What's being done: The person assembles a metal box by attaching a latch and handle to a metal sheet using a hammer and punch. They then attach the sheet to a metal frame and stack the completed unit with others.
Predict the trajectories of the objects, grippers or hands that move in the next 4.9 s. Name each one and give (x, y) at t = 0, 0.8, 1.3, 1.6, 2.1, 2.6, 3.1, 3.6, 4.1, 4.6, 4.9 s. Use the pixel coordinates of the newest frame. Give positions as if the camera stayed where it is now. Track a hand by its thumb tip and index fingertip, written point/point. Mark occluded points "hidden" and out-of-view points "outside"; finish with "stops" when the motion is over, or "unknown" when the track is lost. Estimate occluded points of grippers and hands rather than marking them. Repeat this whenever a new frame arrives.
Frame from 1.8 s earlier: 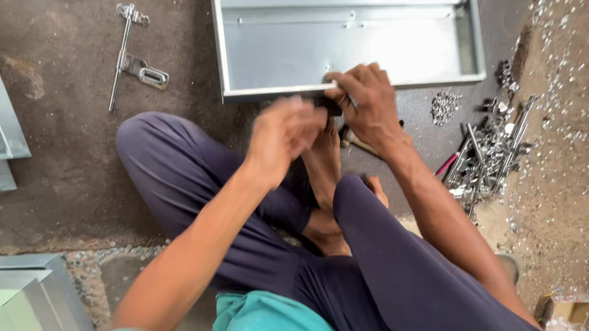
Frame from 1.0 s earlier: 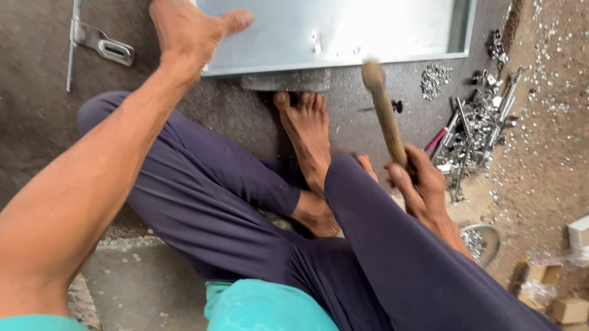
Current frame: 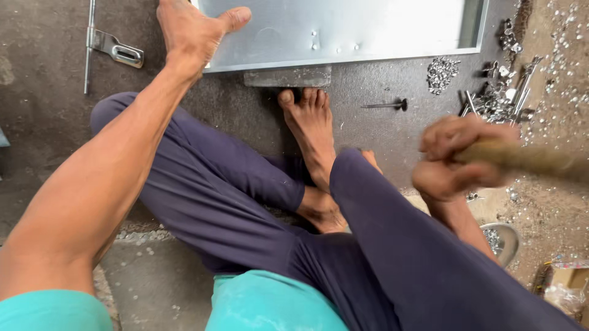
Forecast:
shallow metal tray panel with latch fittings: (341, 29) (334, 5) outside outside stops
wooden-handled hammer: (525, 158) (375, 106) hidden hidden hidden hidden hidden hidden hidden hidden hidden
sliding bolt latch with hasp: (98, 42) (98, 42) (98, 42) (70, 27) outside outside outside outside outside outside outside
left hand: (245, 13)/outside outside (201, 1)/(196, 22) outside outside (372, 30)/(378, 23) (363, 1)/outside outside outside outside outside
right hand: (299, 104)/(299, 94) (376, 113)/(386, 94) (404, 63)/(394, 67) (434, 65)/(447, 57) (445, 55)/(447, 56) (401, 86)/(396, 76) (409, 76)/(410, 74) outside outside outside outside

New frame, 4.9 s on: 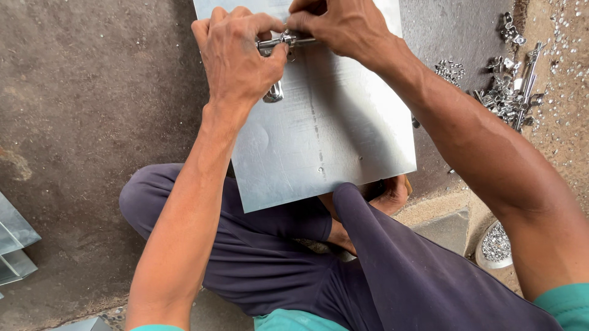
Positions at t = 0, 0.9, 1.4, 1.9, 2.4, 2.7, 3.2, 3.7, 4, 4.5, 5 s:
shallow metal tray panel with latch fittings: (311, 99) (311, 99) (279, 71) outside (312, 17) (274, 42) outside (237, 25) (248, 49) (266, 62) (259, 53)
wooden-handled hammer: hidden hidden hidden hidden hidden hidden (365, 96) (371, 134) (403, 148) (347, 95) (461, 99)
sliding bolt latch with hasp: (272, 44) (276, 55) (271, 13) (313, 62) (353, 109) (340, 123) (249, 52) (302, 125) (301, 130) (310, 123) (308, 116)
left hand: (285, 45)/(285, 32) (284, 53)/(285, 36) (250, 96)/outside (450, 147)/outside (303, 159)/(316, 144) (264, 74)/(275, 63) outside (274, 86)/(268, 69) (292, 94)/(281, 74) (293, 89)/(282, 75) (290, 83)/(281, 72)
right hand: (298, 18)/(304, 18) (300, 51)/(306, 46) (314, 25)/outside outside/(567, 17) (372, 50)/(353, 64) (341, 72)/(333, 87) (265, 97)/(292, 40) (361, 136)/(380, 120) (409, 170)/(418, 168) (362, 141)/(357, 142) (395, 118)/(386, 132)

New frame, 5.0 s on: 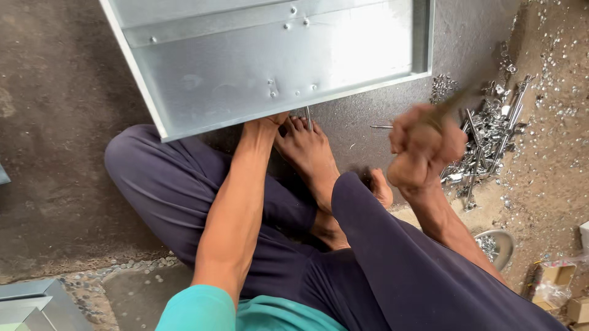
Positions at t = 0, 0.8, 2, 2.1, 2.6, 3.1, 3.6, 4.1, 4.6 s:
shallow metal tray panel with latch fittings: (276, 48) (300, 42) (320, 18) (321, 21) (325, 22) (333, 6) outside outside outside
wooden-handled hammer: (451, 103) (434, 44) (356, 56) (366, 45) (385, 72) (401, 95) (405, 134) stops
sliding bolt latch with hasp: (308, 119) (323, 138) (331, 103) (331, 103) (331, 103) (331, 103) (430, 10) hidden hidden
left hand: (296, 84)/(289, 73) (289, 88)/(293, 83) (280, 93)/(329, 41) (280, 96)/(328, 42) (279, 87)/(331, 43) (278, 83)/(329, 29) outside unknown
right hand: (393, 117)/(384, 131) (391, 113)/(413, 101) (374, 108)/(366, 117) (373, 108)/(365, 118) (410, 116)/(392, 130) (389, 134)/(380, 143) (317, 145)/(309, 119) (319, 51)/(330, 20) outside

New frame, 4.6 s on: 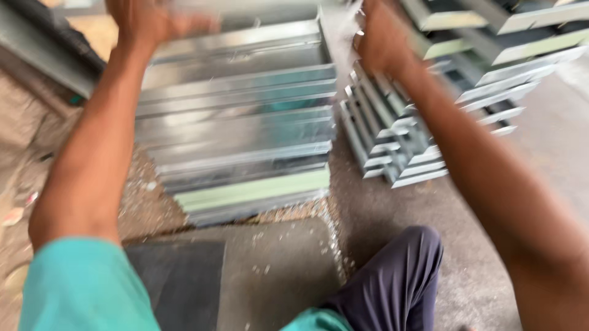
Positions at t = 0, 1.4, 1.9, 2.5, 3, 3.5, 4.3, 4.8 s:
shallow metal tray panel with latch fittings: (235, 32) (187, 23) hidden hidden hidden hidden hidden hidden
left hand: (206, 45)/(162, 26) (91, 85)/(85, 71) (469, 234)/(473, 230) outside outside outside outside outside
right hand: (342, 81)/(355, 52) (311, 49)/(309, 28) (514, 232)/(522, 227) outside outside outside unknown

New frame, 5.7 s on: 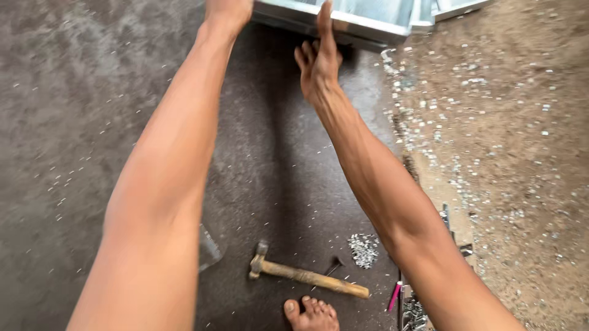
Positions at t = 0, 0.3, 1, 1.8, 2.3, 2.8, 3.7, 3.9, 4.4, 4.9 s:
rectangular steel anvil block: (208, 246) (208, 246) (208, 246) (208, 246) (208, 246) (208, 246) (208, 246) (208, 246) (208, 246) (241, 279)
stack of shallow metal trays: (331, 20) (337, 21) (302, 132) (90, 135) (38, 119) (102, 164) stops
shallow metal tray with center rib: (421, 17) (421, 17) (421, 17) (421, 17) (295, 20) outside (49, 113) stops
plain bluish metal tray panel: (462, 6) (462, 6) (462, 6) (462, 6) (462, 6) (462, 6) (369, 9) (335, 35) (368, 68) (257, 235)
right hand: (330, 23)/(317, 24) (337, 4)/(323, 22) (367, 193)/(361, 196) (225, 110)/(237, 123) (248, 42)/(260, 49) outside (317, 48)/(344, 49) (289, 64)/(308, 43) (363, 93)/(381, 66) (327, 266)/(334, 275)

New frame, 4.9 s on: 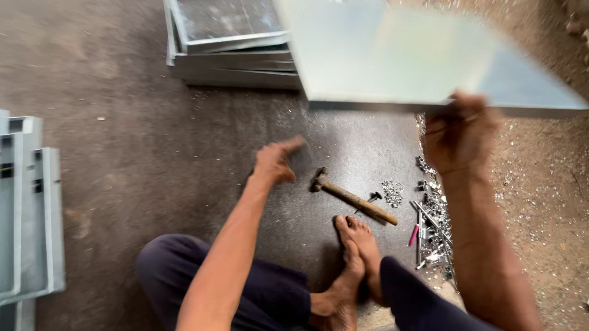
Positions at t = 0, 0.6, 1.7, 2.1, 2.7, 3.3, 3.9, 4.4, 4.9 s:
wooden-handled hammer: (353, 200) (353, 200) (353, 200) (353, 200) (353, 200) (353, 200) (390, 229) (421, 251) (423, 255)
plain bluish metal tray panel: (414, 57) (277, 169) (323, 160) stops
small shiny metal bracket: hidden hidden hidden (419, 234) (406, 221) (411, 223) (377, 213) (380, 212) (388, 215)
left hand: (292, 180)/(307, 141) (268, 204)/(259, 192) (387, 227)/(382, 215) (426, 241)/(425, 231) (416, 221)/(412, 219) (416, 222)/(412, 205) (373, 213)/(373, 208) (377, 214)/(382, 212) (381, 215)/(383, 210)
right hand: (459, 95)/(460, 104) (379, 174)/(374, 173) (445, 254)/(450, 246) (454, 243)/(461, 238) (464, 172)/(462, 164) (471, 205)/(470, 192) (416, 252)/(424, 239) (444, 279)/(437, 278) (442, 282)/(436, 274)

